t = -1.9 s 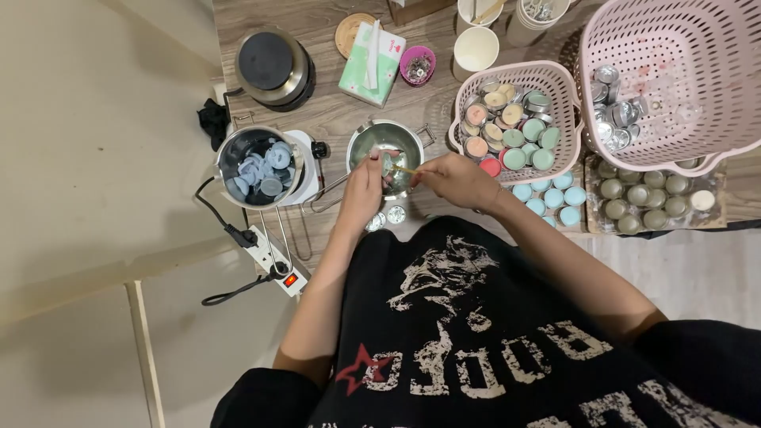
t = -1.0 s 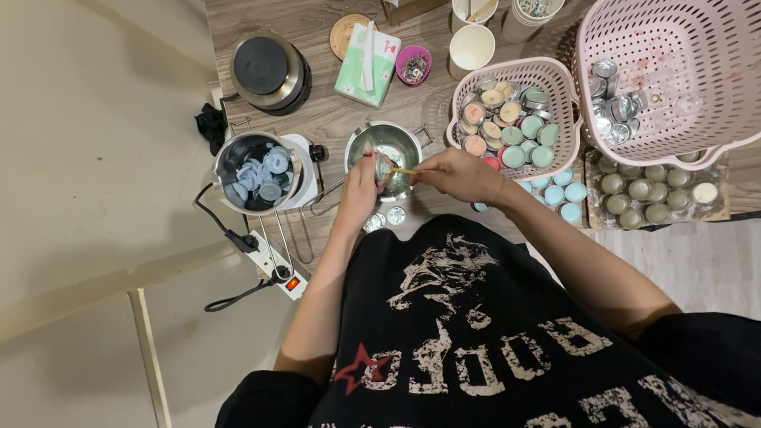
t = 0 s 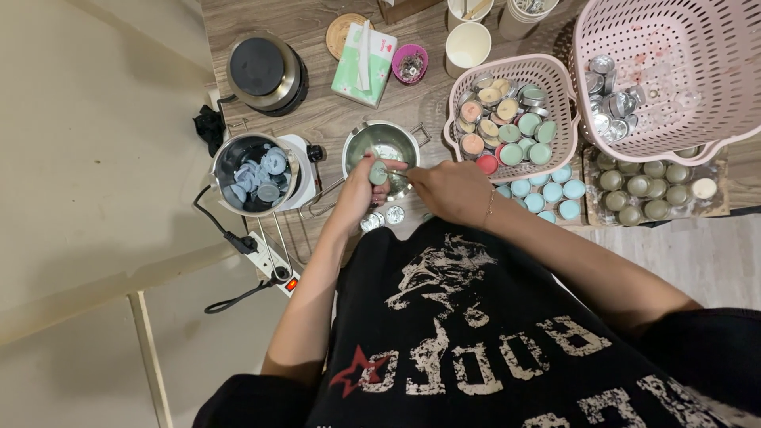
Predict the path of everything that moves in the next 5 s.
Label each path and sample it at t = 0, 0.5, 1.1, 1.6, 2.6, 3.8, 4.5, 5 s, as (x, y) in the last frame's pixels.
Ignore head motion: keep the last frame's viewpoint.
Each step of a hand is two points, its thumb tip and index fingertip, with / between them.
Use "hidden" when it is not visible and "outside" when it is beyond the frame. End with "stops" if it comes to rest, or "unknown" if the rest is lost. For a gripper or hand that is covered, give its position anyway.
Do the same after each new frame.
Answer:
green tealight in metal tin: (378, 172) (376, 173) (376, 175) (375, 174) (372, 170) (374, 170) (367, 174) (357, 209)
left hand: (367, 154)/(405, 167) (366, 152)/(408, 166) (370, 159)/(404, 171) (368, 156)/(404, 168) (353, 157)/(378, 166) (358, 157)/(384, 164) (350, 177)/(372, 159) (348, 213)/(360, 194)
right hand: (415, 186)/(409, 177) (414, 185)/(409, 176) (413, 184)/(393, 168) (408, 180)/(405, 179) (406, 185)/(398, 195) (419, 177)/(408, 190) (430, 181)/(427, 169) (436, 220)/(435, 193)

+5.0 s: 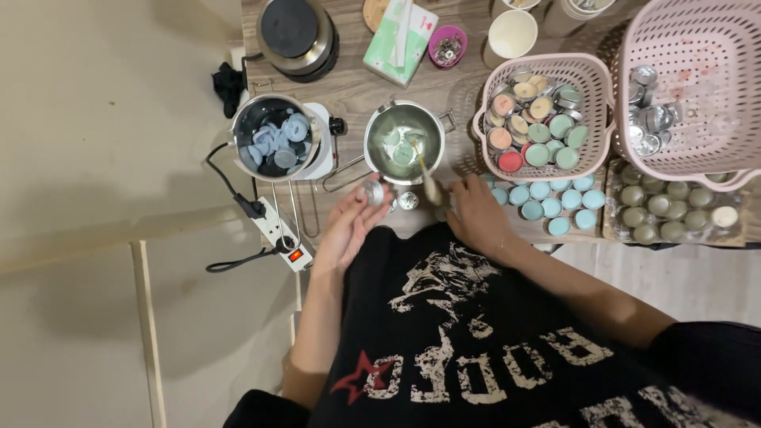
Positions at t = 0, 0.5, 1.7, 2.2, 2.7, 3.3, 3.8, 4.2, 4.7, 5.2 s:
thin wooden-handled pick tool: (428, 182) (428, 182) (428, 182) (428, 182) (428, 182) (371, 160) (380, 155) (371, 155) (403, 142) (399, 154)
steel melting pot with wire handle: (404, 143) (404, 143) (404, 143) (404, 143) (404, 143) (359, 146) (361, 141) (361, 138) (373, 139) (370, 147)
green tealight in metal tin: (372, 193) (376, 211) (388, 207) (619, 122) hidden hidden hidden hidden hidden hidden
green tealight in metal tin: (441, 214) (441, 214) (441, 214) (441, 214) (441, 214) (441, 214) (441, 214) (441, 214) (441, 214) (417, 204)
empty silver tealight tin: (408, 200) (408, 200) (415, 214) (663, 125) hidden hidden hidden hidden hidden hidden
empty silver tealight tin: (390, 204) (390, 204) (392, 202) (644, 108) hidden hidden hidden hidden hidden hidden
left hand: (363, 195)/(376, 178) (370, 206)/(373, 200) (396, 212)/(385, 191) (606, 144)/(624, 102) (465, 157)/(472, 145) (340, 172)/(342, 167) (335, 159)/(339, 142) (362, 134)/(367, 119) (374, 145)/(365, 114) (422, 220)/(421, 201)
right hand: (449, 215)/(452, 187) (423, 217)/(433, 179) (415, 224)/(416, 204) (639, 130)/(672, 116) (582, 126)/(596, 110) (401, 176)/(395, 158) (418, 151)/(417, 147) (410, 162)/(402, 164) (435, 147)/(435, 138) (432, 166)/(424, 152)

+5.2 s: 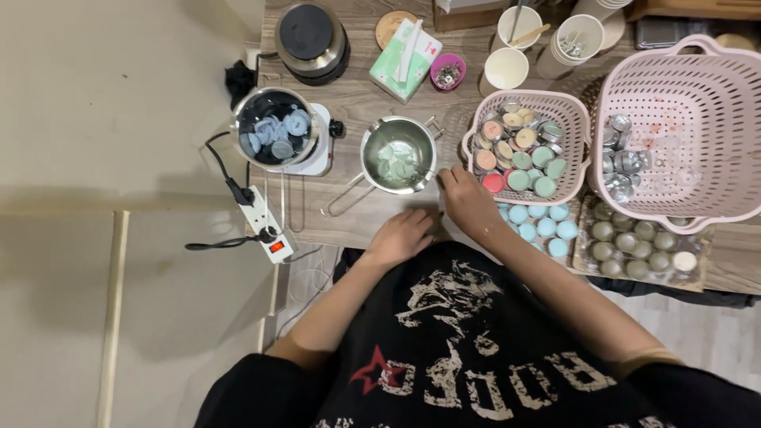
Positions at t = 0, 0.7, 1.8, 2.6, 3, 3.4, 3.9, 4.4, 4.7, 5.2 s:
thin wooden-handled pick tool: (435, 175) (440, 177) (408, 182) (411, 186) (413, 186) (414, 185) (424, 181) (437, 180) stops
green tealight in metal tin: (411, 218) (392, 203) (389, 169) (389, 176) (390, 176) (393, 175) (396, 173) stops
left hand: (430, 240)/(431, 222) (397, 211)/(402, 200) (376, 165)/(392, 155) (379, 169)/(394, 161) (382, 172)/(396, 168) (385, 169)/(398, 164) (388, 165)/(402, 162) (399, 154)/(398, 169) (403, 154)/(404, 166) (394, 152)/(410, 173)
right hand: (449, 189)/(442, 176) (448, 185)/(443, 177) (419, 193)/(420, 193) (418, 191)/(412, 195) (419, 191)/(414, 196) (419, 189)/(416, 197) (426, 187)/(419, 193) stops

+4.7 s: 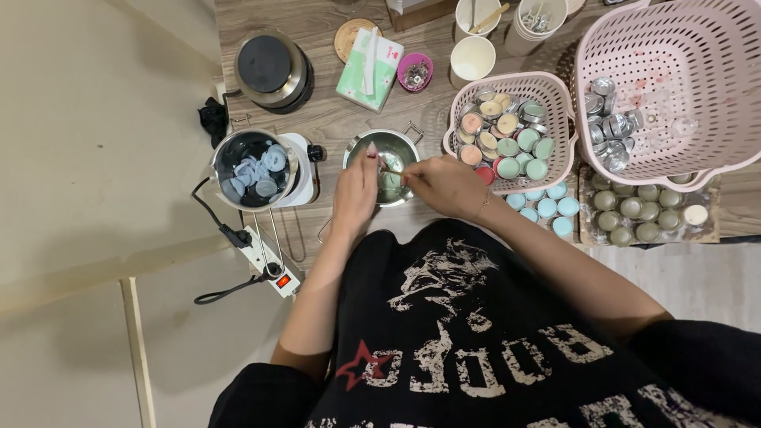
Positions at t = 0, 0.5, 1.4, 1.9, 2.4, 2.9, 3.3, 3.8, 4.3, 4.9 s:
thin wooden-handled pick tool: (396, 172) (399, 173) (398, 177) (398, 174) (395, 170) (400, 165) (414, 169) (393, 169) (411, 164) hidden
green tealight in metal tin: (379, 170) (374, 173) (377, 173) (379, 173) (377, 172) (373, 166) (373, 171) (377, 177) (369, 173) (502, 138)
left hand: (372, 151)/(379, 162) (362, 151)/(385, 168) (362, 159)/(392, 168) (366, 161)/(393, 174) (367, 159)/(393, 172) (364, 148)/(393, 164) (368, 164)/(380, 165) (367, 156)/(389, 181) (357, 154)/(370, 164) (489, 131)/(498, 127)
right hand: (406, 178)/(402, 179) (408, 180)/(401, 181) (408, 188)/(412, 189) (410, 181)/(409, 184) (408, 175)/(406, 180) (411, 172)/(404, 167) (427, 178)/(421, 171) (409, 178)/(398, 166) (433, 175)/(421, 165) (433, 198)/(433, 195)

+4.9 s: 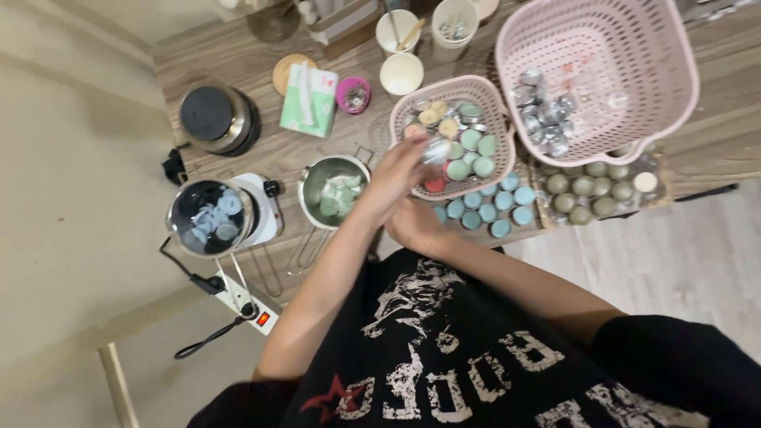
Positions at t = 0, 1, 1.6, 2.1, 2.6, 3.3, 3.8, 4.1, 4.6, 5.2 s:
thin wooden-handled pick tool: hidden (359, 198) (341, 200) (320, 203) (332, 207) (341, 205) (339, 203) (337, 201) (346, 199) (362, 194)
green tealight in metal tin: (458, 170) hidden (314, 167) (299, 200) (311, 199) (322, 199) stops
left hand: (420, 146)/(431, 139) (433, 168)/(451, 148) (301, 167)/(316, 155) (279, 202)/(295, 182) (294, 200)/(313, 186) (311, 199)/(326, 187) (308, 198)/(325, 186) (305, 197)/(323, 184) (309, 193)/(323, 179) (312, 195)/(321, 179)
right hand: (386, 215)/(387, 213) (365, 217)/(367, 203) (377, 194)/(374, 191) (334, 214)/(335, 210) (343, 216)/(346, 215) (354, 213)/(351, 212) (350, 210)/(351, 212) (347, 210)/(350, 212) (354, 203)/(352, 205) (370, 198)/(364, 196)

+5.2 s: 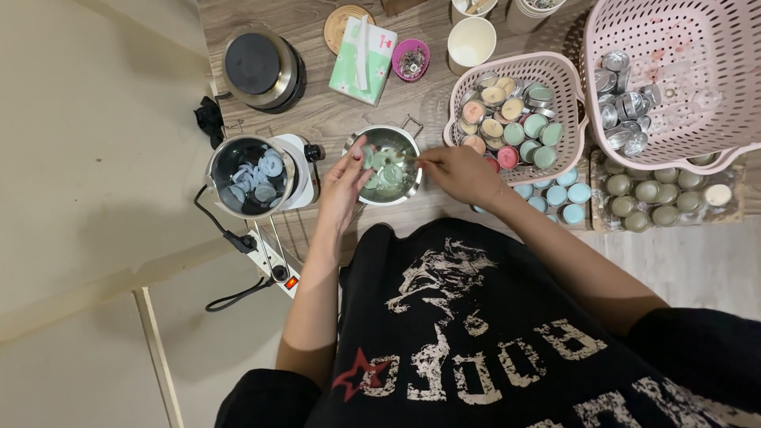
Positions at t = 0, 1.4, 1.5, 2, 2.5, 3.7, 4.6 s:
thin wooden-handled pick tool: (410, 160) (393, 166) (392, 165) (415, 169) (398, 156) (394, 156) (372, 165)
green tealight in metal tin: (367, 157) (367, 160) (369, 161) (398, 150) (592, 91) hidden hidden
green tealight in metal tin: (539, 93) (539, 93) (539, 93) (539, 93) (539, 93) (510, 76) (345, 158)
left hand: (358, 155)/(367, 141) (361, 157)/(364, 146) (357, 155)/(362, 145) (379, 141)/(397, 139) (588, 94)/(585, 85) (510, 95)/(494, 71) (330, 159)/(343, 144)
right hand: (419, 165)/(412, 163) (410, 175)/(398, 161) (413, 175)/(401, 161) (425, 183)/(420, 171) (409, 182)/(405, 156) (399, 177)/(393, 159) (387, 173)/(384, 172)

